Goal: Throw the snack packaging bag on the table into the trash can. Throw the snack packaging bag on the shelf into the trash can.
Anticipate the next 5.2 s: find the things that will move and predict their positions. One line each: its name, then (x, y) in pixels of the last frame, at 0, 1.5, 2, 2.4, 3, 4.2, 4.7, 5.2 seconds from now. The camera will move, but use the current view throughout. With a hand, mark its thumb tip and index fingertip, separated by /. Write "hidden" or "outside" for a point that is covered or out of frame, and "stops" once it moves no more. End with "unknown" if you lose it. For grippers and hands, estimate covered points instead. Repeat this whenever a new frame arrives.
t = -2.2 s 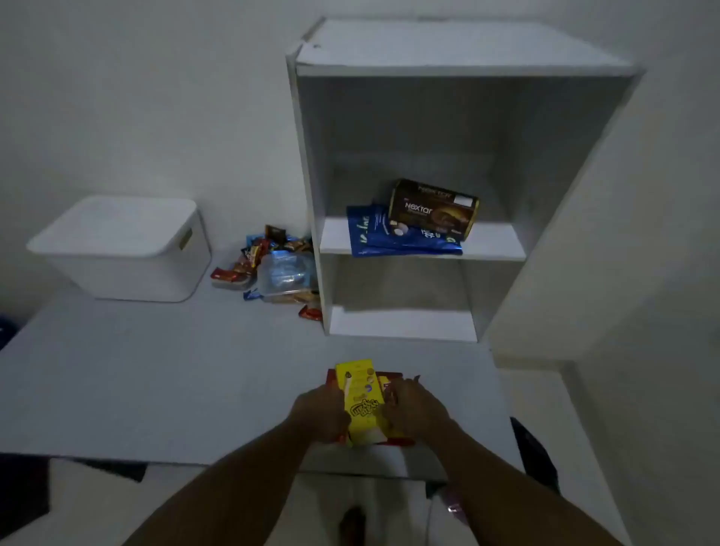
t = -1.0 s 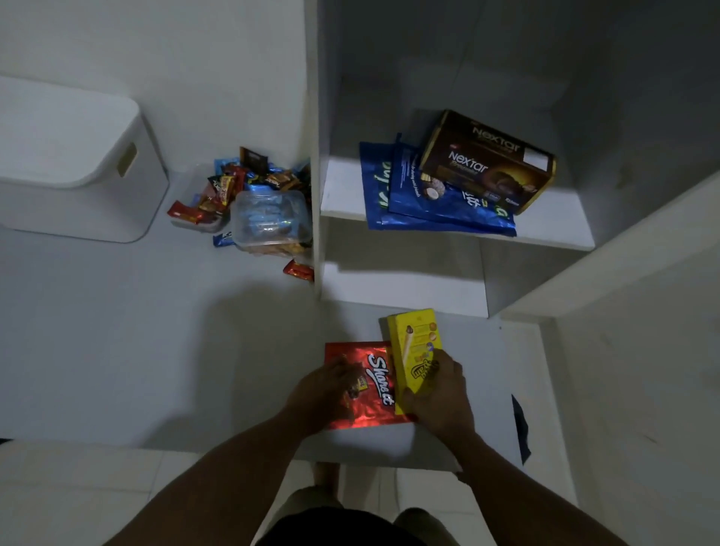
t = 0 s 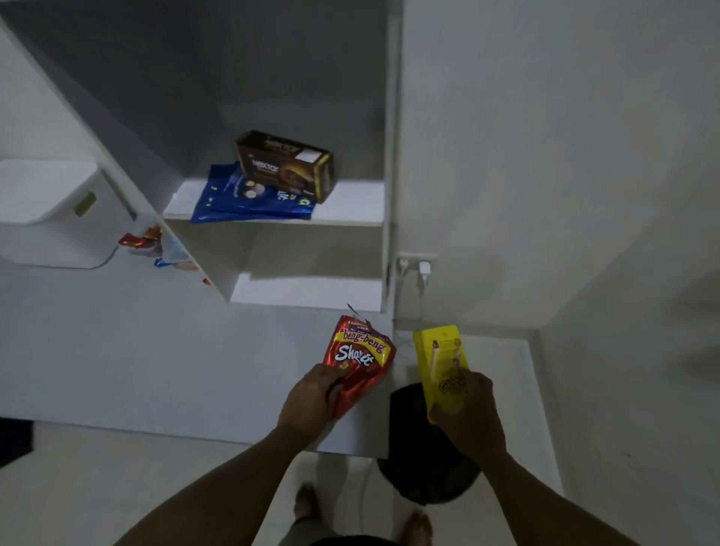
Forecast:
red Share-it snack bag: (356, 364) (433, 433) hidden hidden hidden hidden hidden hidden
blue snack bags: (250, 198) (250, 198) (250, 198) (250, 198) (250, 198) (259, 186) (265, 198) (273, 191)
brown Nextar box: (286, 167) (286, 167) (286, 167) (286, 167) (286, 167) (302, 135) (294, 115) (296, 108)
left hand: (342, 384)/(348, 368) (422, 431)/(423, 436) (451, 411)/(439, 412) (392, 330)/(378, 321) (243, 204)/(237, 198) (250, 205)/(249, 178) (249, 215)/(246, 190) (281, 210)/(274, 168)
right hand: (430, 411)/(460, 376) (464, 431)/(456, 443) (472, 414)/(467, 427) (428, 328)/(429, 320) (293, 182)/(298, 173) (305, 173)/(324, 120) (287, 155)/(317, 114) (288, 151)/(319, 110)

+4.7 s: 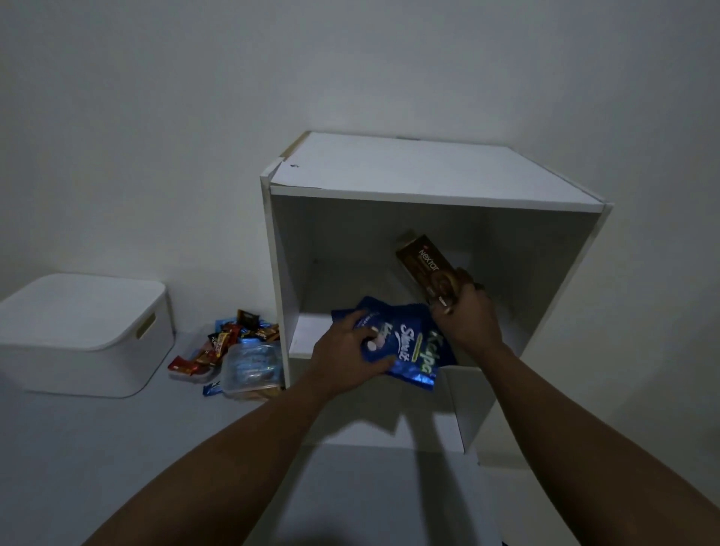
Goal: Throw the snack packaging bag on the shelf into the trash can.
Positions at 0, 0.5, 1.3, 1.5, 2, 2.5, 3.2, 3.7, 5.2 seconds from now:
blue snack bags: (399, 341) (405, 334) (418, 340) (405, 328) (389, 314) (397, 331) (555, 483) outside outside
brown Nextar box: (431, 271) (439, 268) (428, 257) (438, 255) (447, 250) (500, 293) outside outside hidden
left hand: (394, 360)/(377, 331) (431, 357)/(401, 311) (384, 350)/(400, 319) (375, 347)/(384, 311) (374, 342)/(365, 306) (395, 381)/(375, 333) outside/(565, 495) outside outside
right hand: (431, 305)/(453, 273) (437, 304)/(460, 271) (430, 294)/(452, 255) (439, 293)/(459, 259) (449, 283)/(469, 261) (504, 336)/(523, 296) outside outside outside

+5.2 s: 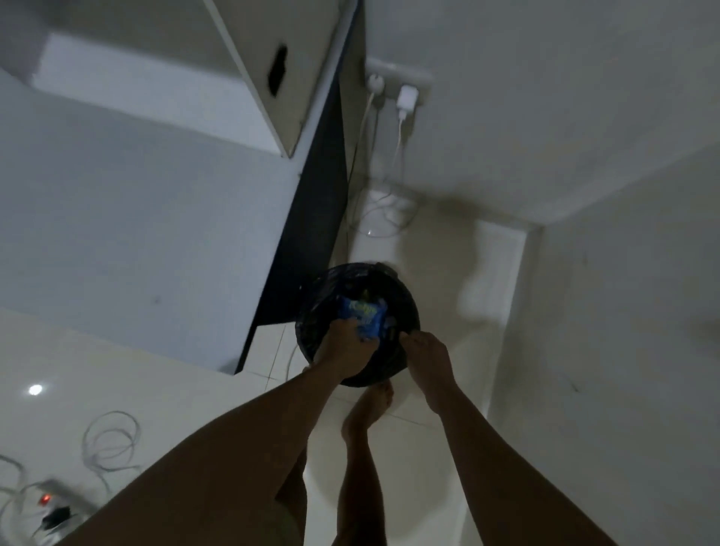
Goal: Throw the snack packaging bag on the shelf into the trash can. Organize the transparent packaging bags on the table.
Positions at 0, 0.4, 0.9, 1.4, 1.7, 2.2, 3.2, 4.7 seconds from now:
left hand: (377, 338)/(359, 328) (278, 263)/(258, 231) outside outside outside outside outside outside
right hand: (403, 335)/(403, 348) (342, 250)/(358, 237) outside outside outside outside outside outside

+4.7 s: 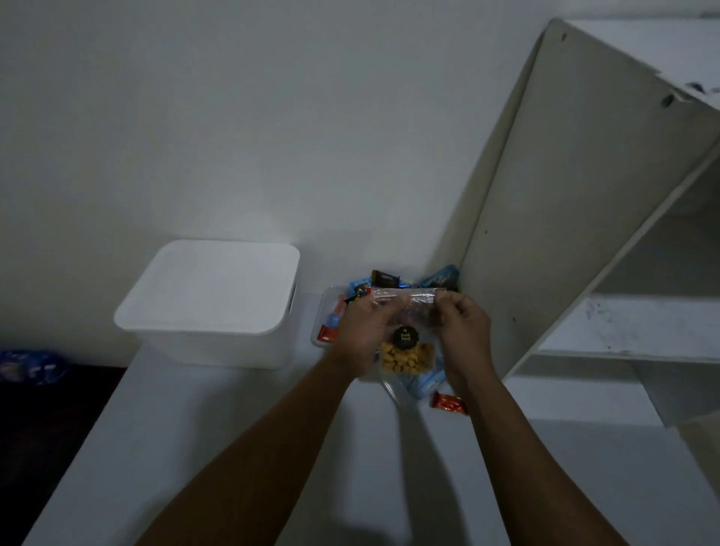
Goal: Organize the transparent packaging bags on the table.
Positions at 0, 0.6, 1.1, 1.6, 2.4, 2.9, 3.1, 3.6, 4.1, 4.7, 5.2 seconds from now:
left hand: (404, 300)/(411, 300) (404, 286)/(410, 287) (408, 289)/(417, 293) (400, 287)/(411, 292) (397, 289)/(410, 294) (398, 290)/(408, 293) (397, 288)/(408, 296) (399, 283)/(402, 291) (399, 288)/(400, 293) (387, 287)/(396, 288) (384, 290)/(398, 292)
right hand: (440, 296)/(429, 297) (429, 282)/(420, 289) (422, 290)/(416, 290) (416, 290)/(412, 287) (409, 291)/(404, 286) (409, 289)/(401, 283) (414, 289)/(404, 288) (420, 284)/(411, 285) (431, 283)/(419, 283) (432, 281)/(424, 285) (412, 293)/(408, 289)

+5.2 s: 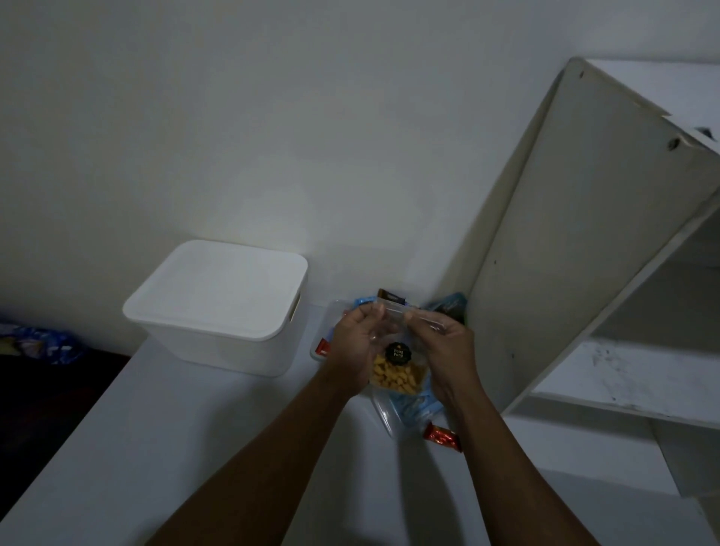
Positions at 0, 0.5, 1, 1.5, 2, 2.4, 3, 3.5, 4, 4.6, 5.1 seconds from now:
small clear pouch of orange snacks: (398, 352) (400, 352) (397, 350) (395, 352) (387, 341) (371, 359) (377, 361) (374, 355) (376, 351) (377, 349) (361, 371)
left hand: (380, 310)/(394, 313) (388, 310)/(400, 315) (380, 308)/(386, 312) (374, 306)/(385, 312) (369, 306)/(360, 315) (369, 320)/(371, 317) (384, 340)/(379, 329) (375, 335)/(374, 325) (372, 340)/(362, 322) (368, 335)/(362, 316) (343, 382)/(338, 376)
right hand: (407, 316)/(404, 311) (401, 312)/(398, 306) (415, 315)/(413, 311) (424, 313)/(411, 313) (404, 335)/(399, 325) (395, 348)/(390, 337) (392, 332)/(383, 336) (390, 346)/(384, 349) (389, 353)/(390, 361) (391, 344)/(383, 346) (393, 348)/(382, 352)

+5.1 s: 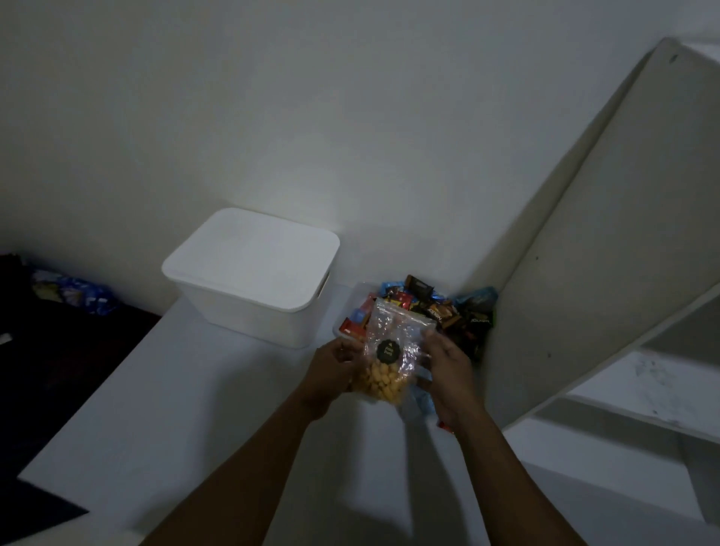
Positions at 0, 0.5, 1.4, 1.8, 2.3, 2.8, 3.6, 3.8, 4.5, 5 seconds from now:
small clear pouch of orange snacks: (389, 352) (318, 432) (310, 447) stops
clear pouch of yellow sticks: hidden (421, 330) (421, 330) (421, 330) (412, 352) (421, 345) (426, 343) (399, 351) (296, 324) (266, 330)
clear plastic container with blue packets: (419, 402) (419, 402) (419, 402) (426, 363) (432, 420) stops
left hand: (369, 361)/(364, 355) (308, 447)/(294, 429) (372, 364)/(365, 350) (416, 352)/(403, 341) (404, 354)/(408, 350) (406, 341)/(414, 341) (411, 327)/(406, 327) (379, 324)/(368, 334) (245, 284)/(253, 281) (211, 284)/(217, 287)
right hand: (423, 334)/(411, 336) (334, 468)/(350, 434) (415, 361)/(412, 359) (447, 340)/(449, 354) (435, 358)/(444, 358) (447, 337)/(457, 325) (439, 318)/(439, 307) (434, 306)/(428, 308) (297, 269)/(291, 277) (242, 285)/(241, 290)

